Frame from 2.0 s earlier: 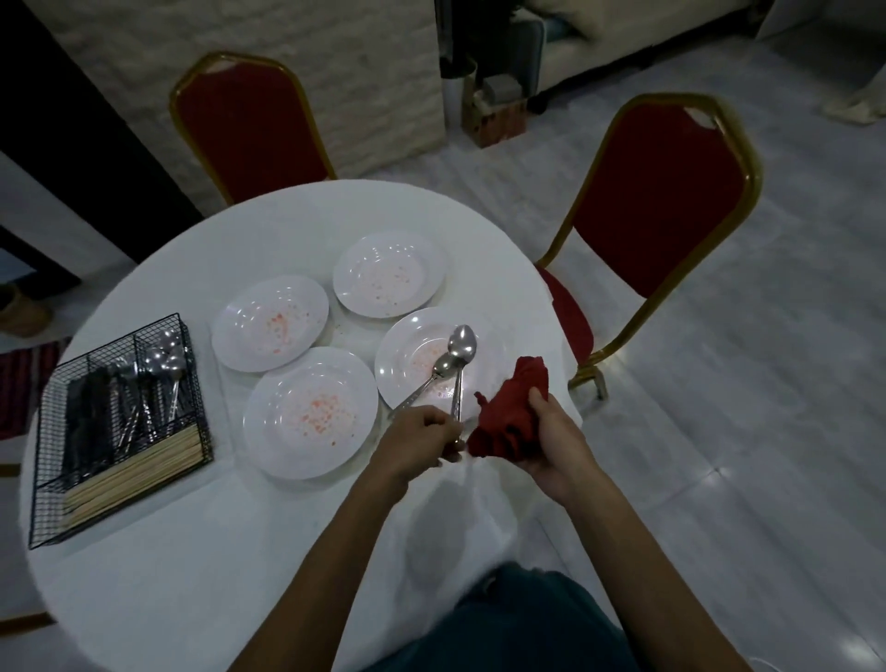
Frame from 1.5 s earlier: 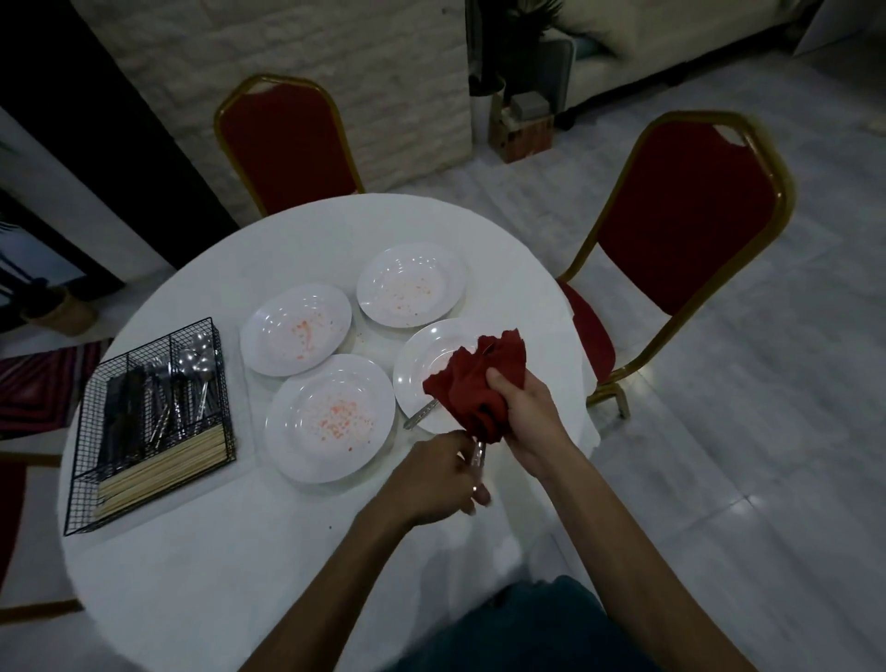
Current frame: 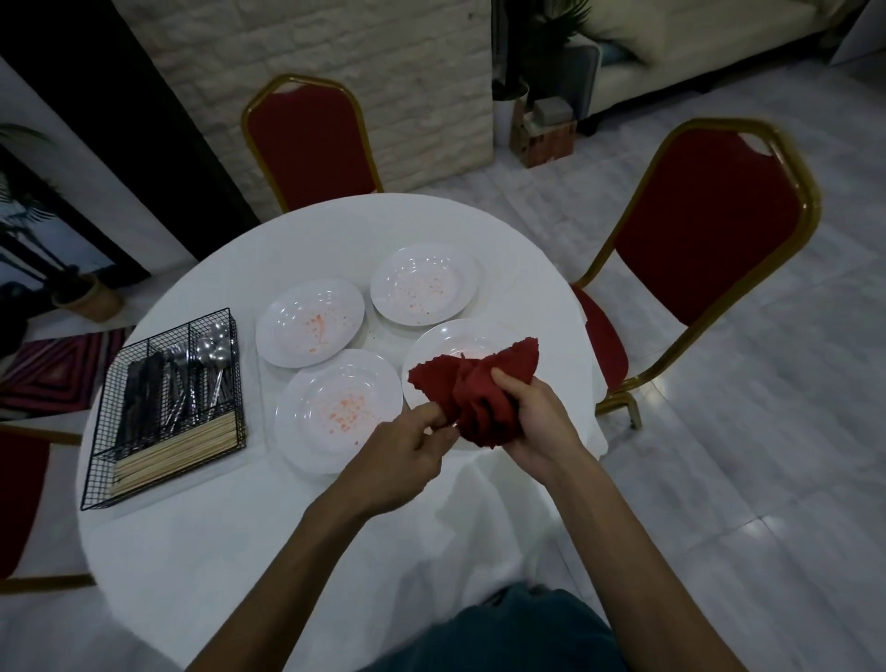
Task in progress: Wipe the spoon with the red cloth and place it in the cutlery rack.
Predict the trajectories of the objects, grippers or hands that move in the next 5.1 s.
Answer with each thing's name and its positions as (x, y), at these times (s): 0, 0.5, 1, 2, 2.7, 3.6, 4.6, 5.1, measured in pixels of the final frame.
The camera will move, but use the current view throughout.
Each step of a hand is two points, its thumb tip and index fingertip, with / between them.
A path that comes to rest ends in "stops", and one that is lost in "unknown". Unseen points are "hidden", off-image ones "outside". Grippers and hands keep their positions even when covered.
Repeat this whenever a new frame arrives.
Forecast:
red cloth: (475, 391) (478, 500) (462, 506) (429, 445) (408, 481) (251, 477) (267, 476) (298, 453)
metal spoon: (464, 392) (422, 428) (426, 453) (434, 427) (404, 456) (188, 424) (187, 367) (181, 367)
left hand: (454, 425)/(448, 442) (384, 378)/(369, 394) (395, 404)/(379, 429) (408, 365)/(418, 379) (384, 416)/(393, 421) (192, 411)/(202, 418) (204, 380)/(208, 382) (268, 404)/(273, 395)
right hand: (493, 374)/(475, 368) (451, 470)/(444, 470) (446, 473)/(441, 470) (428, 404)/(426, 402) (393, 438)/(390, 425) (239, 438)/(242, 432) (272, 439)/(276, 439) (309, 414)/(308, 419)

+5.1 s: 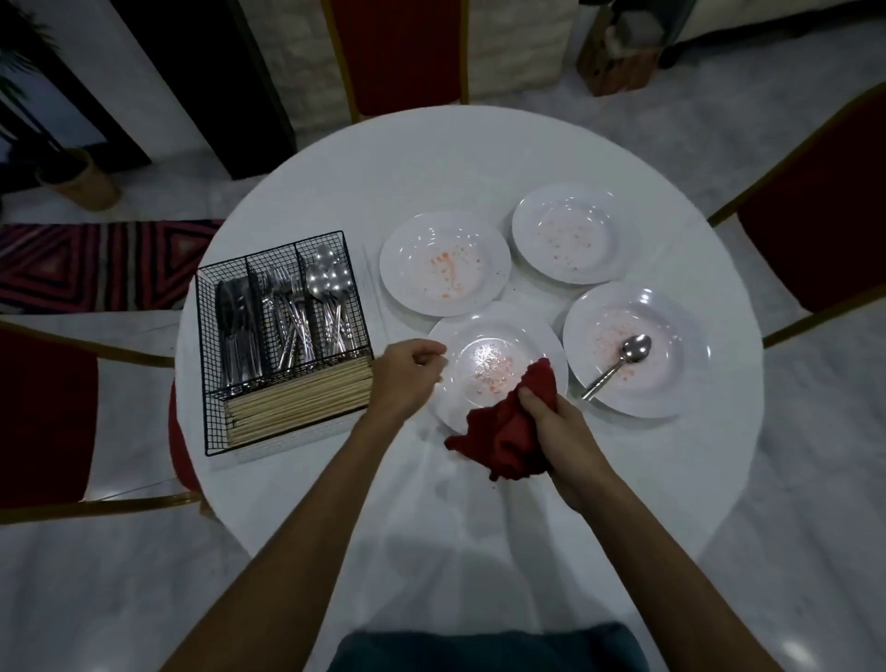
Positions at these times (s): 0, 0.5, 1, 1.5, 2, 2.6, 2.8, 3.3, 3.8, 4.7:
red cloth: (504, 430) (654, 446) (731, 456) (747, 422) (719, 378) (702, 388) (697, 395) (752, 499) (779, 494) (727, 371)
metal spoon: (615, 369) (615, 369) (620, 374) (648, 363) (704, 393) (702, 408) (669, 417) (662, 442) (685, 428) (690, 361)
left hand: (441, 363)/(446, 353) (588, 395)/(586, 388) (625, 395)/(602, 394) (666, 408)/(660, 408) (749, 447)/(752, 458) (735, 456)/(738, 476) (692, 447)/(691, 473) (651, 436)/(634, 448) (719, 410)/(705, 425) (732, 413)/(748, 435)
right hand: (519, 387)/(510, 391) (672, 420)/(652, 426) (750, 425)/(724, 430) (782, 386)/(737, 395) (756, 358)/(725, 363) (723, 373)/(700, 362) (713, 380)/(694, 370) (733, 478)/(727, 467) (767, 473)/(739, 463) (754, 347)/(725, 342)

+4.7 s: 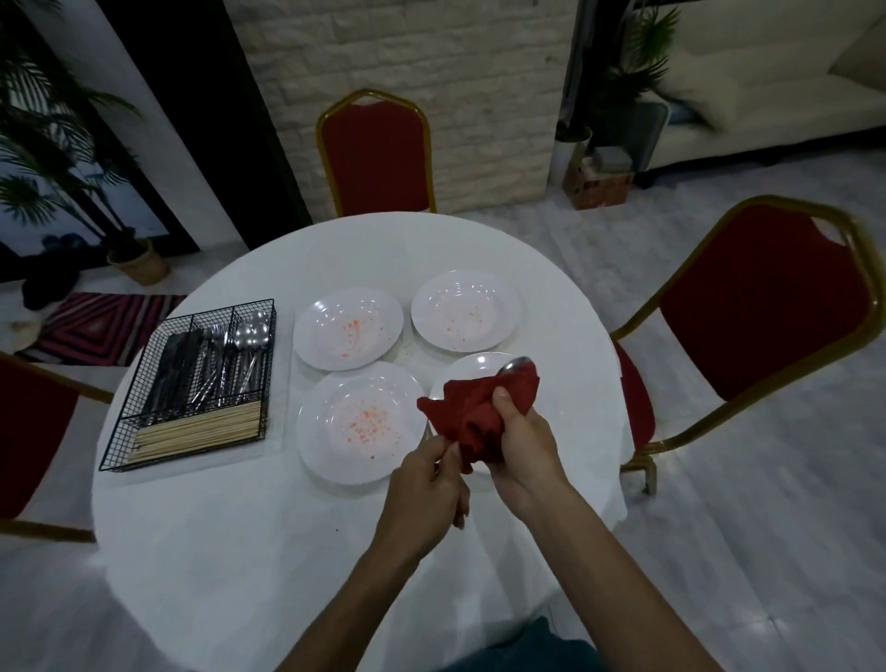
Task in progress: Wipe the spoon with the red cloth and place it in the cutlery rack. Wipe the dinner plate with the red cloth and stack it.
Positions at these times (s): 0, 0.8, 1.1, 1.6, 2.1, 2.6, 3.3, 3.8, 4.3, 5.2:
red cloth: (476, 412) (442, 480) (434, 505) (383, 516) (302, 502) (265, 485) (236, 451) (262, 486) (281, 482) (353, 505)
metal spoon: (478, 409) (462, 486) (418, 457) (353, 465) (266, 461) (220, 431) (197, 381) (224, 363) (225, 352) hidden
left hand: (453, 441)/(469, 464) (422, 430)/(430, 444) (380, 410)/(387, 421) (313, 429)/(317, 441) (239, 436)/(246, 437) (251, 441)/(257, 449) (224, 385)/(222, 388) (239, 371)/(240, 382) (267, 411)/(271, 412) (313, 471)/(312, 473)
right hand: (495, 391)/(479, 387) (436, 440)/(431, 433) (425, 462)/(426, 450) (369, 474)/(364, 473) (291, 467)/(289, 467) (257, 450)/(257, 446) (236, 425)/(238, 425) (270, 459)/(272, 461) (288, 456)/(288, 463) (366, 479)/(326, 481)

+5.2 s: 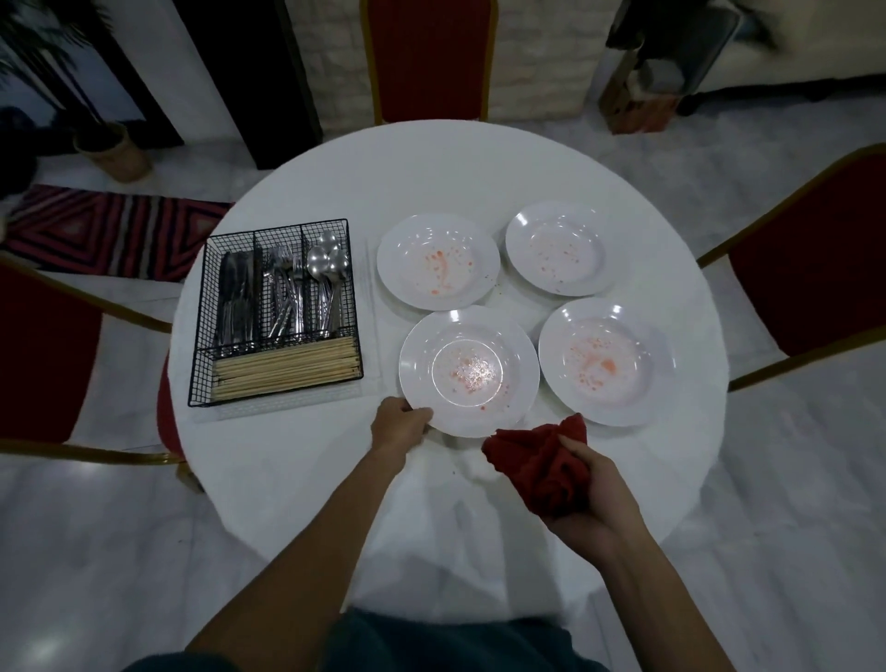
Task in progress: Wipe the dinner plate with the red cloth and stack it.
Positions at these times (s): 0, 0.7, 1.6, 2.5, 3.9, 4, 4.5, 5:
red cloth: (540, 466) (485, 455) (522, 460) (590, 432) (503, 398) (499, 376) (537, 396) (490, 393)
white dinner plate: (468, 371) (468, 371) (470, 370) (475, 382) (514, 374) (517, 384) (495, 361) (474, 349)
left hand: (429, 416)/(428, 418) (332, 331)/(339, 333) (429, 403)/(420, 408) (427, 391)/(409, 377) (412, 357)/(450, 356) (418, 362)/(451, 354) (401, 339)/(416, 314) (372, 321)/(376, 316)
right hand: (546, 439)/(506, 441) (491, 429)/(462, 426) (531, 437)/(492, 437) (609, 410)/(588, 406) (492, 464)/(467, 426) (480, 439)/(461, 393) (512, 458)/(508, 441) (498, 465)/(479, 421)

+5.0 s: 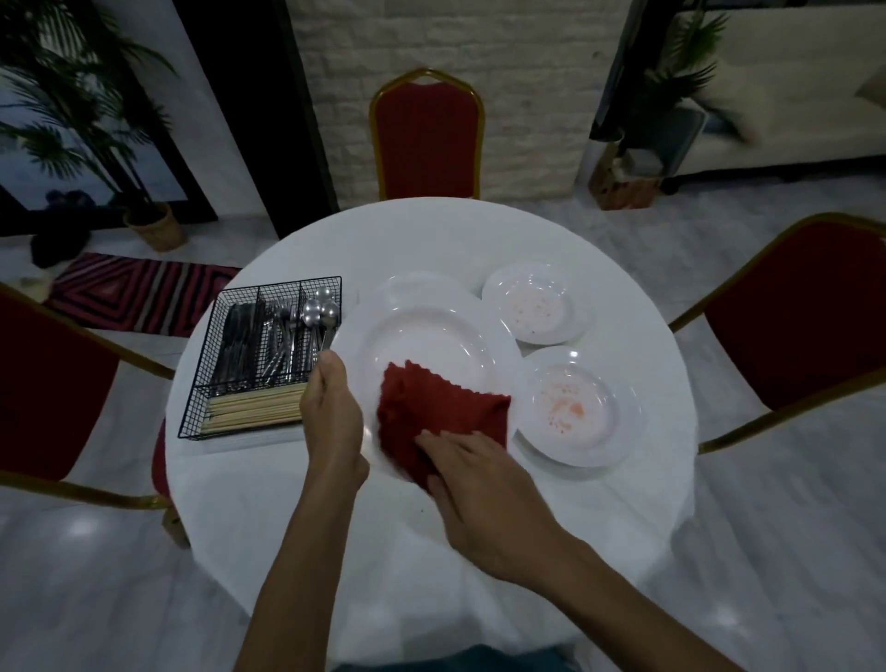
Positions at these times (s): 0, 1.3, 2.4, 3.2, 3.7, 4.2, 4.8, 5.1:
red cloth: (432, 413) (423, 422) (428, 362) (445, 436) (480, 388) (493, 415) (508, 369) (446, 366)
white dinner plate: (426, 378) (418, 384) (467, 377) (492, 409) (494, 420) (454, 392) (503, 418) (477, 389)
left hand: (327, 344)/(340, 348) (307, 339)/(333, 334) (353, 336)/(384, 327) (382, 350)/(406, 355) (387, 351)/(405, 350) (345, 339)/(350, 333) (396, 355)/(406, 343) (373, 328)/(404, 332)
right hand: (435, 478)/(423, 440) (428, 518)/(396, 469) (391, 423)/(387, 364) (439, 430)/(430, 425) (504, 362)/(510, 350) (493, 431)/(483, 403) (512, 357)/(525, 347) (425, 425)/(404, 394)

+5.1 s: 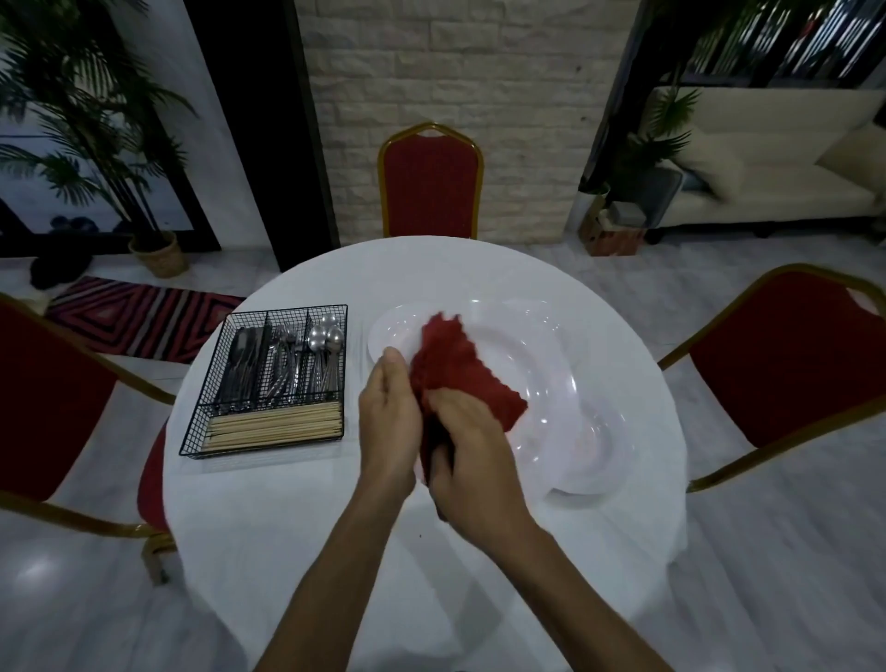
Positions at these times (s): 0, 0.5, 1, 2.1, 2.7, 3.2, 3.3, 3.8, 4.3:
red cloth: (457, 381) (470, 426) (499, 397) (431, 464) (457, 456) (484, 374) (477, 406) (458, 354) (436, 432)
white dinner plate: (485, 405) (445, 393) (468, 413) (450, 405) (433, 405) (459, 386) (437, 384) (456, 376) (404, 370)
left hand: (392, 344)/(417, 351) (348, 344)/(351, 341) (388, 344)/(416, 376) (362, 348)/(379, 347) (336, 338)/(350, 342) (349, 315)/(373, 321) (333, 307)/(360, 319) (354, 301)/(376, 311) (294, 317)/(327, 321)
right hand: (437, 434)/(417, 407) (464, 491)/(442, 460) (483, 427)/(488, 387) (414, 480)/(398, 455) (452, 494)/(443, 450) (463, 396)/(483, 351) (463, 429)/(476, 392) (437, 372)/(446, 322) (427, 452)/(407, 432)

